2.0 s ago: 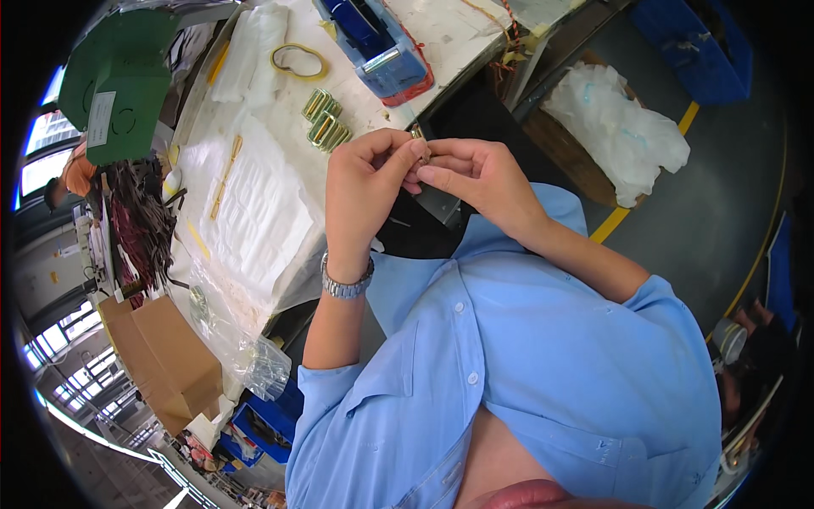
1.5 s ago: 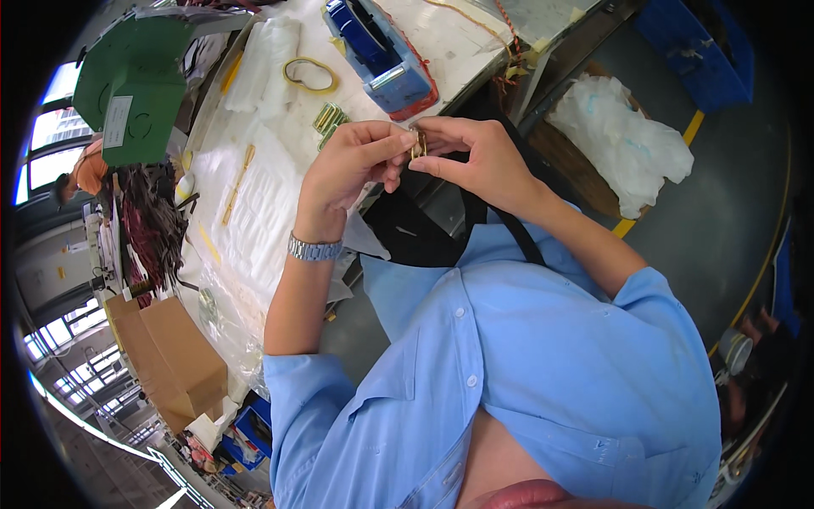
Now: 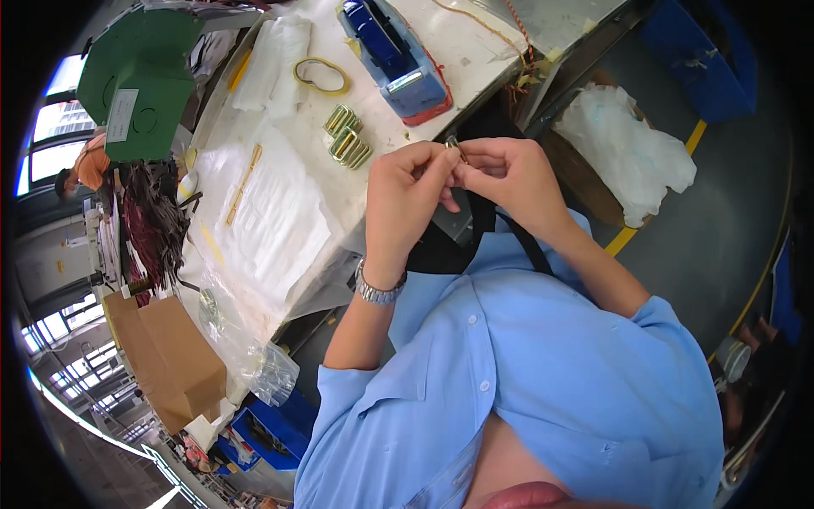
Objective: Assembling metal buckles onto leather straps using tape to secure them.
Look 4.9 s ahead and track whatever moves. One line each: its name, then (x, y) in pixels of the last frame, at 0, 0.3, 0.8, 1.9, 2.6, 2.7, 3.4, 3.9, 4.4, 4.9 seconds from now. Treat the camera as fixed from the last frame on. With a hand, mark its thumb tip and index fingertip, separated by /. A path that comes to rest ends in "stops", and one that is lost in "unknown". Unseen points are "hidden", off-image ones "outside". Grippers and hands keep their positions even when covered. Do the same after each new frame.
gold metal buckle: (453, 149) (450, 210) (414, 206) hidden hidden hidden hidden hidden hidden hidden
gold metal buckle: hidden hidden hidden hidden hidden hidden hidden (376, 199) (445, 192) (451, 187)
strip of clear blue tape: hidden hidden hidden hidden (455, 149) (457, 149) (454, 173) (445, 164) (435, 150) (441, 154)
left hand: (449, 149)/(453, 164) (435, 221)/(434, 189) (406, 225)/(400, 192) (375, 46)/(367, 22) (294, 54)/(280, 44) (238, 109)/(236, 112) (247, 159)/(246, 155) (356, 204)/(366, 193) (439, 194)/(442, 192) (448, 184)/(449, 186)
right hand: (451, 167)/(442, 152) (466, 230)/(450, 198) (435, 222)/(406, 186) (392, 73)/(396, 75) (466, 176)/(471, 178) (471, 178)/(475, 180) (460, 189)/(459, 198) (464, 199)/(455, 197) (462, 205)/(444, 191) (468, 181)/(447, 191)

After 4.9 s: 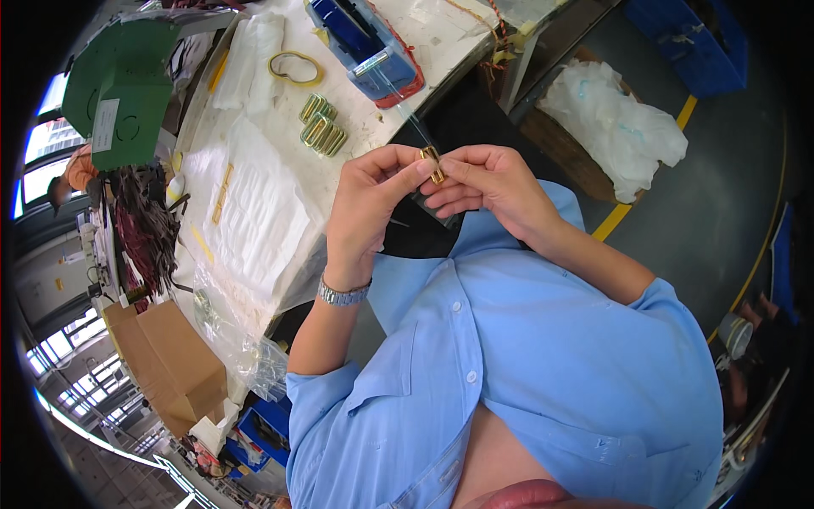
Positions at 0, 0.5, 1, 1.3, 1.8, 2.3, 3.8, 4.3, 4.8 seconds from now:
gold metal buckle: (432, 164) (433, 163) (436, 160) (432, 153) (425, 136) (418, 129) (390, 99) (389, 92) (407, 86)
strip of clear blue tape: (421, 132) (420, 129) (421, 129) (416, 123) (419, 116) hidden (384, 93) hidden hidden
left hand: (428, 161)/(430, 164) (424, 158)/(434, 154) (430, 153)/(438, 158) (425, 148)/(435, 160) (422, 133)/(427, 138) (417, 153)/(413, 150) (372, 92)/(374, 102) (390, 115)/(391, 106) (410, 90)/(421, 86)
right hand: (449, 157)/(429, 169) (447, 158)/(432, 170) (450, 159)/(442, 169) (443, 170)/(442, 140) (430, 150)/(430, 103) (419, 140)/(415, 119) (388, 117)/(391, 98) (382, 104)/(387, 101) (399, 74)/(404, 83)

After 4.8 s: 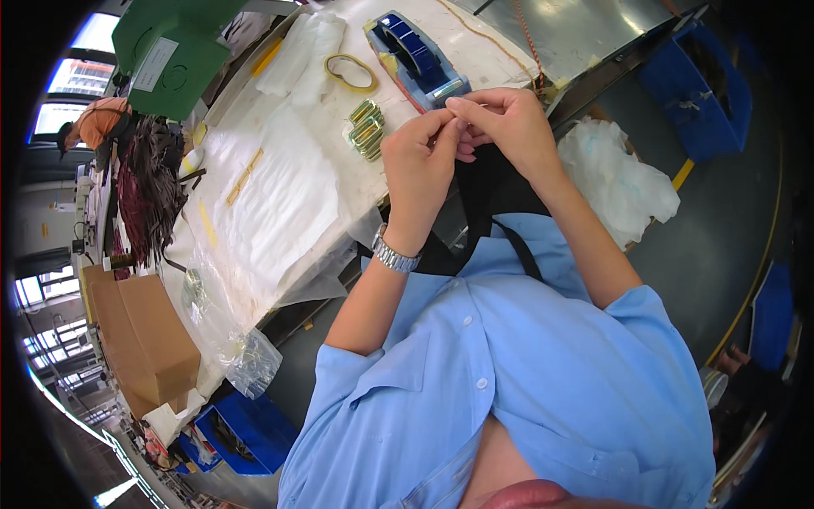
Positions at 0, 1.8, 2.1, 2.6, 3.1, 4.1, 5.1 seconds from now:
gold metal buckle: (455, 115) (456, 203) (450, 205) (451, 216) (449, 215) (453, 224) (445, 223)
left hand: (458, 119)/(466, 118) (450, 217)/(452, 193) (442, 219)/(441, 192) (431, 217)/(429, 195) (437, 214)/(437, 200) (446, 226)/(444, 217) (437, 223)/(433, 221)
right hand: (453, 102)/(452, 112) (466, 221)/(460, 190) (467, 204)/(459, 183) (462, 211)/(458, 215) (453, 210)/(450, 220) (454, 210)/(448, 213) (451, 220)/(450, 220)

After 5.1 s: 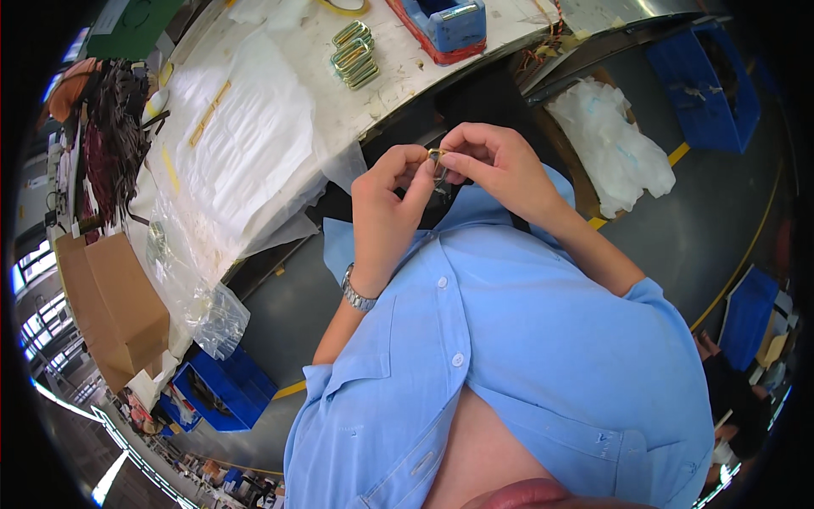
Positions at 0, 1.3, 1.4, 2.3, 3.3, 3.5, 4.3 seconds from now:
gold metal buckle: (438, 163) (436, 182) (433, 191) (480, 139) (580, 141) (579, 122) (435, 90)
strip of clear blue tape: (440, 186) (434, 198) (432, 203) (388, 202) hidden hidden hidden
left hand: (428, 162)/(424, 160) (425, 186)/(421, 173) (420, 195)/(417, 185) (387, 202)/(389, 193) (615, 96)/(620, 95) (558, 104)/(565, 90) (432, 99)/(437, 97)
right hand: (445, 160)/(444, 160) (436, 177)/(430, 172) (436, 184)/(426, 177) (503, 129)/(481, 130) (596, 136)/(587, 133) (594, 116)/(583, 118) (467, 46)/(461, 6)

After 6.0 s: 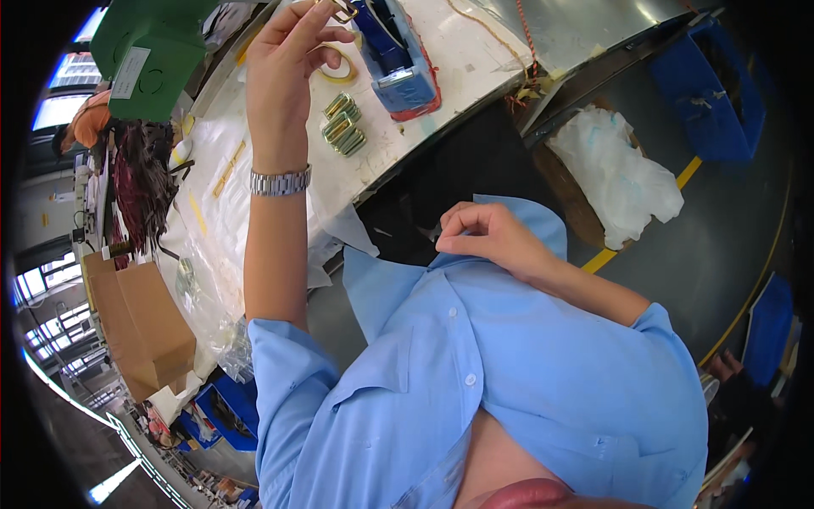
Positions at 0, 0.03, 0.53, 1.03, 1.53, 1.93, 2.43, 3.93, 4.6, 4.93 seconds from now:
gold metal buckle: (340, 9) (337, 15) (364, 158) (383, 178) (389, 195) (379, 196) (415, 209) (433, 197) stops
strip of clear blue tape: hidden hidden (425, 121) (420, 141) (427, 167) (425, 174) (425, 173) (426, 162) stops
left hand: (313, 15)/(327, 9) (307, 18)/(322, 11) (344, 161)/(360, 157) (366, 178)/(385, 168) (376, 206)/(384, 193) (363, 208)/(373, 199) (413, 213)/(416, 213) (430, 191)/(432, 201) (436, 193)/(437, 189) (436, 195)/(435, 190)
right hand: (443, 248)/(447, 248) (444, 248)/(448, 248) (430, 137)/(436, 121) (431, 176)/(431, 176) (436, 201)/(435, 204) (434, 206)/(428, 207) (439, 222)/(427, 211) (436, 215)/(432, 211) (443, 212)/(436, 207) (448, 222)/(431, 210)

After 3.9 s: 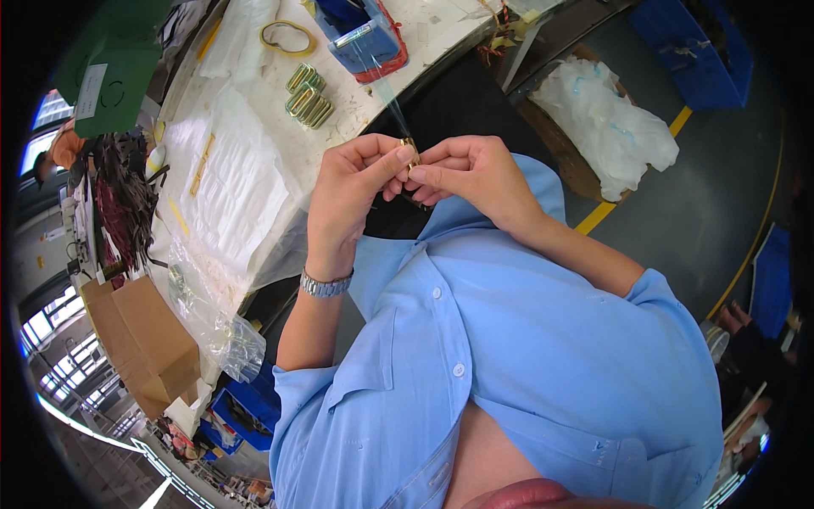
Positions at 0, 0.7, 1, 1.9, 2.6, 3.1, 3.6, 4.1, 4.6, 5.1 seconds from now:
gold metal buckle: (411, 154) (414, 151) (413, 154) (402, 151) (401, 136) (398, 130) (390, 114) (385, 106) (379, 83) (377, 65)
strip of clear blue tape: (398, 117) (400, 117) (399, 117) (393, 112) (392, 103) (391, 109) (386, 99) (381, 89) (376, 78) hidden
left hand: (406, 148)/(410, 158) (414, 149)/(415, 146) (414, 150)/(413, 147) (394, 128)/(403, 150) (395, 158)/(386, 144) (396, 146)/(395, 142) (388, 108)/(390, 123) (381, 93)/(376, 115) (363, 112)/(362, 102) (379, 73)/(377, 68)
right hand: (416, 171)/(413, 169) (423, 167)/(416, 165) (430, 177)/(411, 169) (413, 165)/(406, 110) (401, 153)/(395, 111) (395, 144)/(394, 109) (398, 140)/(388, 120) (382, 132)/(367, 87) (376, 93)/(376, 90) (387, 69)/(380, 70)

